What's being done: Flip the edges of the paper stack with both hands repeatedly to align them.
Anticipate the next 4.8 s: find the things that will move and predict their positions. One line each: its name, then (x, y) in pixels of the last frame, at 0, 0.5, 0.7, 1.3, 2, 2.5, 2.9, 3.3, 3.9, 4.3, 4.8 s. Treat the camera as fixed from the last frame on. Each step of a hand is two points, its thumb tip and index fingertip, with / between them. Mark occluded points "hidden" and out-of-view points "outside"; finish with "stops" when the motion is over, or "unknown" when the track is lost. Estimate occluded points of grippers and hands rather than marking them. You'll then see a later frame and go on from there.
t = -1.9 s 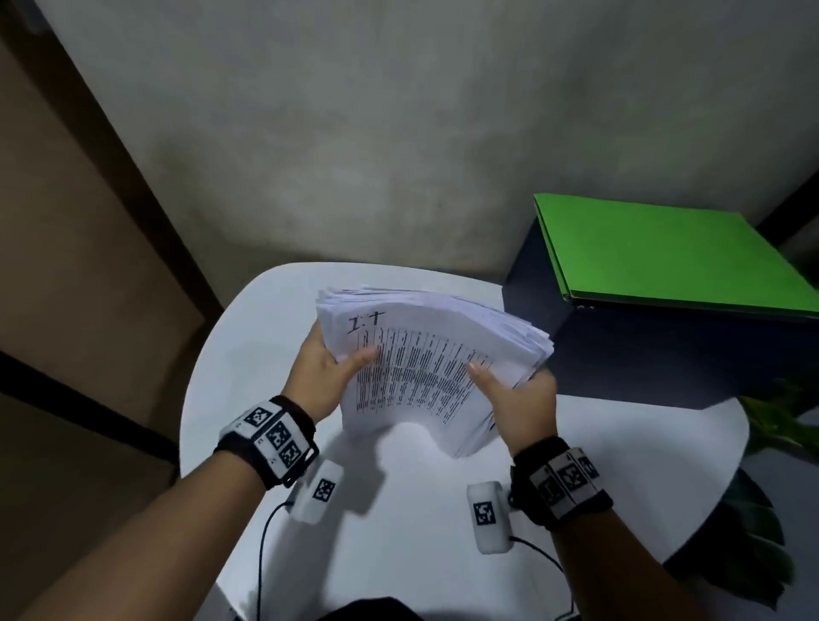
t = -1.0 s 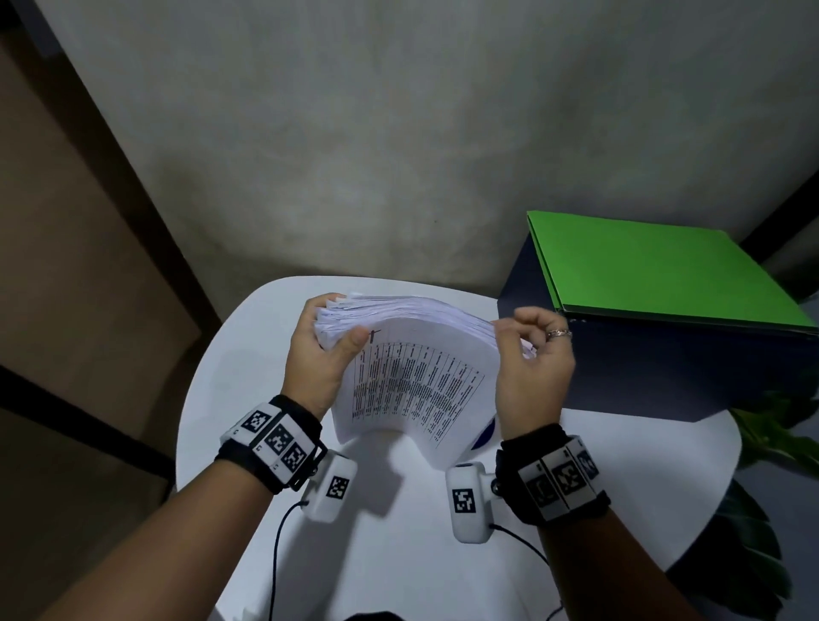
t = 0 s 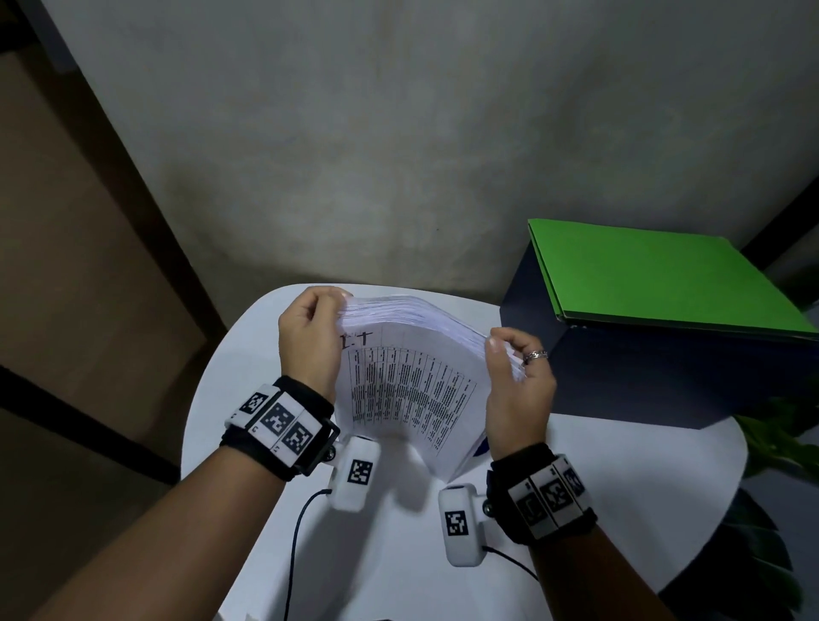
stack of printed white papers: (416, 378) (420, 378) (423, 383) (418, 370) (419, 376) (419, 383) (423, 388) (426, 391) (404, 352) (404, 372) (403, 392)
left hand: (337, 299)/(349, 302) (371, 337)/(358, 322) (389, 370)/(363, 324) (358, 317)/(331, 285) (380, 343)/(360, 312) (378, 357)/(354, 327) (384, 366)/(359, 337) (379, 373)/(362, 347) (392, 337)/(361, 330) (311, 349)/(294, 327) (331, 401)/(328, 389)
right hand: (489, 342)/(495, 334) (476, 355)/(488, 341) (472, 351)/(498, 328) (474, 341)/(502, 316) (475, 362)/(493, 334) (468, 373)/(482, 349) (460, 374)/(477, 349) (465, 377)/(496, 335) (432, 334)/(434, 334) (482, 351)/(483, 338) (469, 423)/(481, 413)

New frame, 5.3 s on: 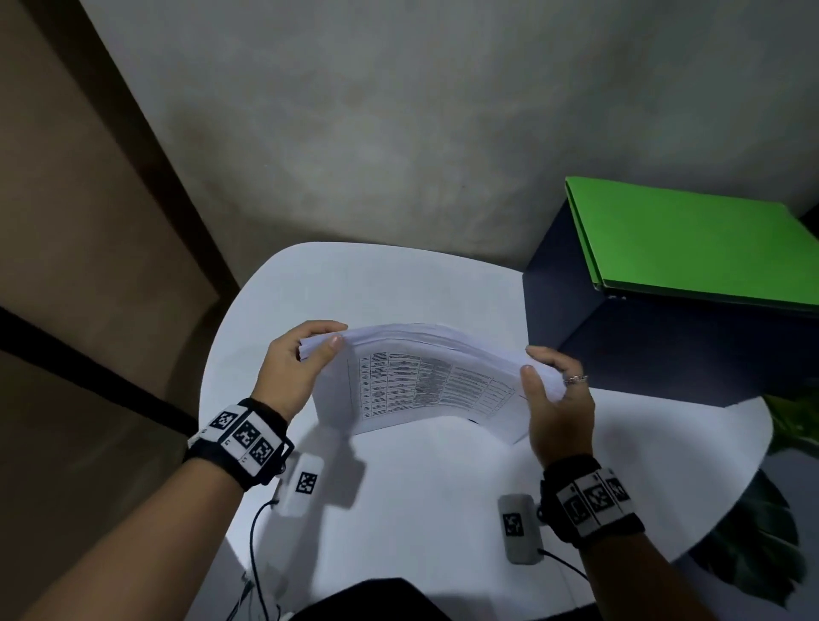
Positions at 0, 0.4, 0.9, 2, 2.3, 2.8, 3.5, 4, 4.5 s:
stack of printed white papers: (429, 375) (425, 373) (423, 375) (470, 332) (480, 302) (458, 341) (459, 343) (454, 334) (457, 336)
left hand: (340, 337)/(343, 334) (344, 334)/(358, 323) (361, 343)/(373, 327) (415, 324)/(398, 317) (408, 308)/(396, 303) (393, 345)/(380, 327) (421, 325)/(409, 295) (352, 266)/(398, 263) (418, 303)/(397, 264)
right hand: (523, 372)/(534, 358) (517, 375)/(514, 359) (499, 386)/(516, 348) (535, 343)/(638, 302) (525, 327)/(539, 314) (504, 350)/(519, 337) (516, 329)/(567, 291) (507, 329)/(545, 301) (504, 337)/(524, 318)

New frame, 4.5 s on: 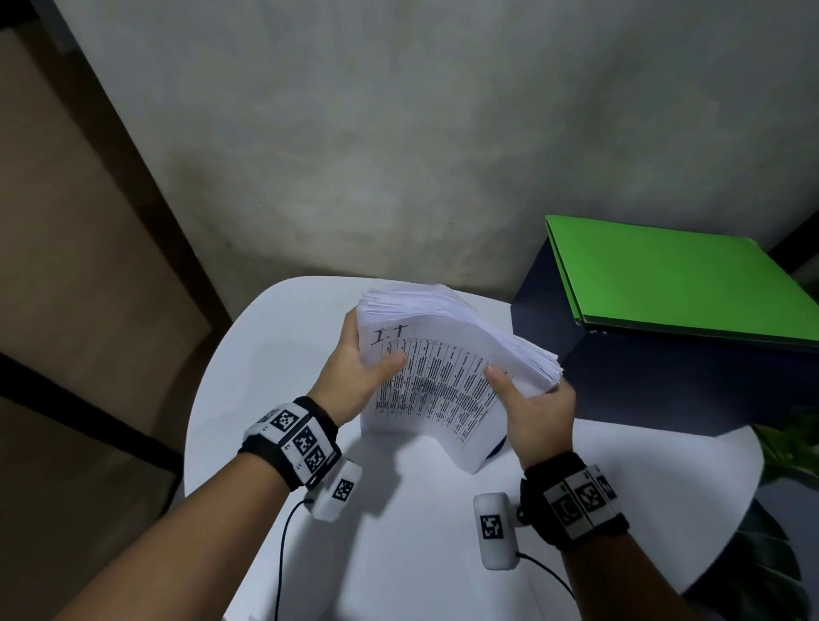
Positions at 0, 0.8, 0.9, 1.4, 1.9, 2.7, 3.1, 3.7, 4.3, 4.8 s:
stack of printed white papers: (443, 373) (444, 366) (445, 365) (420, 369) (418, 407) (413, 419) (416, 420) (413, 429) stops
left hand: (402, 342)/(383, 303) (420, 345)/(352, 245) (430, 351)/(425, 273) (331, 334)/(329, 315) (336, 406)/(331, 400) (327, 374)/(341, 371) (374, 405)/(379, 365) (350, 397)/(342, 394) (332, 399)/(327, 393) (406, 402)/(415, 370)
right hand: (489, 373)/(508, 353) (478, 354)/(490, 338) (454, 343)/(464, 333) (497, 366)/(537, 342) (493, 420)/(508, 416) (520, 410)/(513, 395) (489, 432)/(500, 397) (501, 439)/(510, 431) (513, 449)/(520, 429) (493, 401)/(500, 397)

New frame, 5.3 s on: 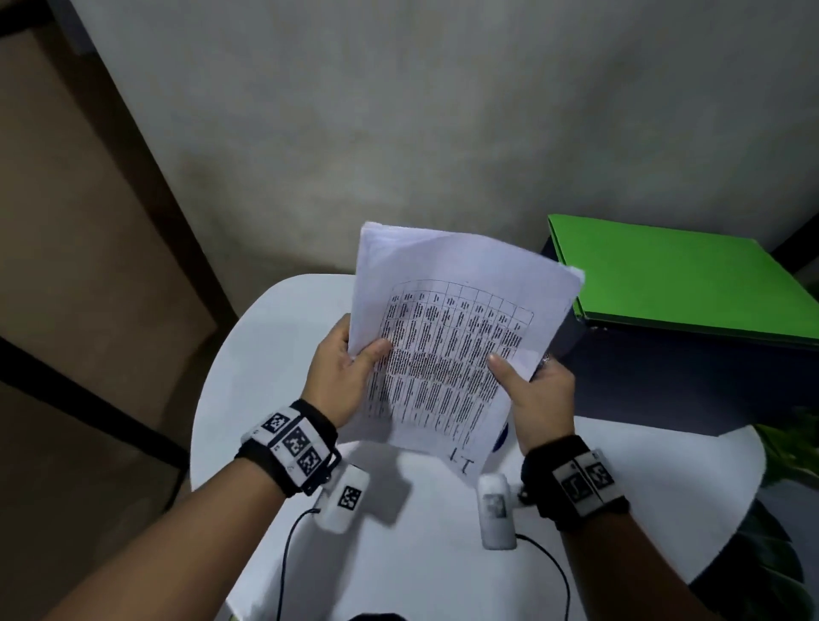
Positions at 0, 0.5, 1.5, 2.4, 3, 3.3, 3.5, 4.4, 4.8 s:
stack of printed white papers: (450, 344) (430, 378) (430, 374) (423, 392) (425, 382) (427, 384) (438, 389) (428, 354) (422, 391)
left hand: (386, 342)/(382, 320) (363, 372)/(361, 357) (389, 344)/(376, 322) (390, 367)/(372, 333) (361, 337)/(359, 312) (367, 362)/(365, 334) (395, 389)/(377, 349) (391, 325)/(392, 322) (344, 354)/(344, 328)
right hand: (487, 361)/(498, 344) (474, 383)/(485, 368) (476, 352)/(528, 307) (463, 386)/(491, 371) (457, 390)/(476, 368) (469, 383)/(478, 368) (465, 390)/(489, 367) (445, 339)/(455, 323) (503, 387)/(519, 375)

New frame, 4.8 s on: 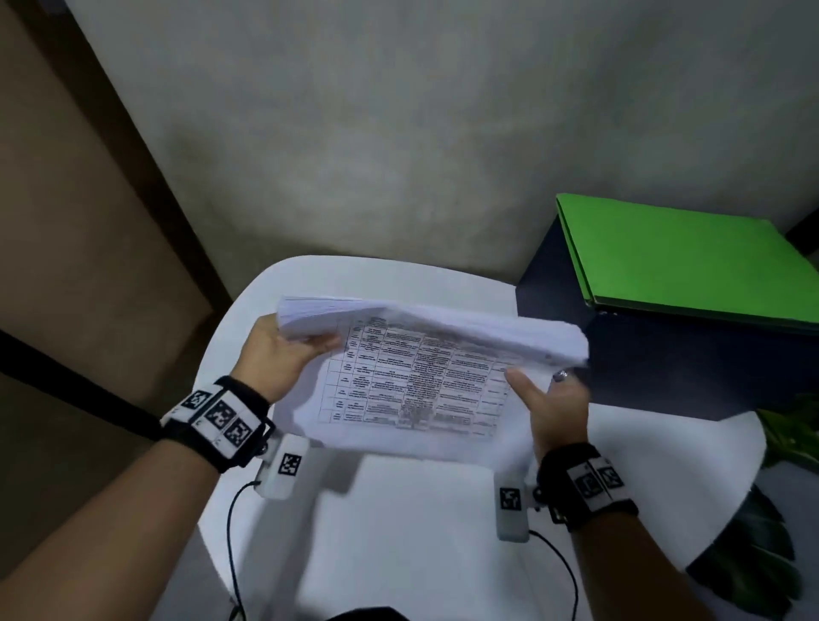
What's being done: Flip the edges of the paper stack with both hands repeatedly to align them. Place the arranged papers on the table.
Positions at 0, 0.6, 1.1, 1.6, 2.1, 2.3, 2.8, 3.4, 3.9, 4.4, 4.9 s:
stack of printed white papers: (425, 379) (418, 380) (413, 384) (416, 381) (426, 374) (457, 329) (439, 364) (439, 365) (441, 368) (427, 371) (412, 441)
left hand: (343, 340)/(344, 313) (341, 391)/(336, 376) (338, 367)/(315, 333) (339, 341)/(341, 329) (419, 340)/(400, 335) (397, 318)/(383, 315) (393, 381)/(369, 347) (406, 375)/(377, 330) (393, 366)/(371, 334) (374, 371)/(369, 354) (370, 406)/(353, 409)
right hand: (508, 374)/(525, 361) (482, 401)/(493, 388) (489, 398)/(520, 367) (496, 387)/(514, 360) (519, 395)/(591, 373) (499, 364)/(539, 342) (463, 385)/(484, 359) (459, 395)/(476, 379) (462, 394)/(479, 378) (466, 389)/(478, 373) (468, 435)/(473, 420)

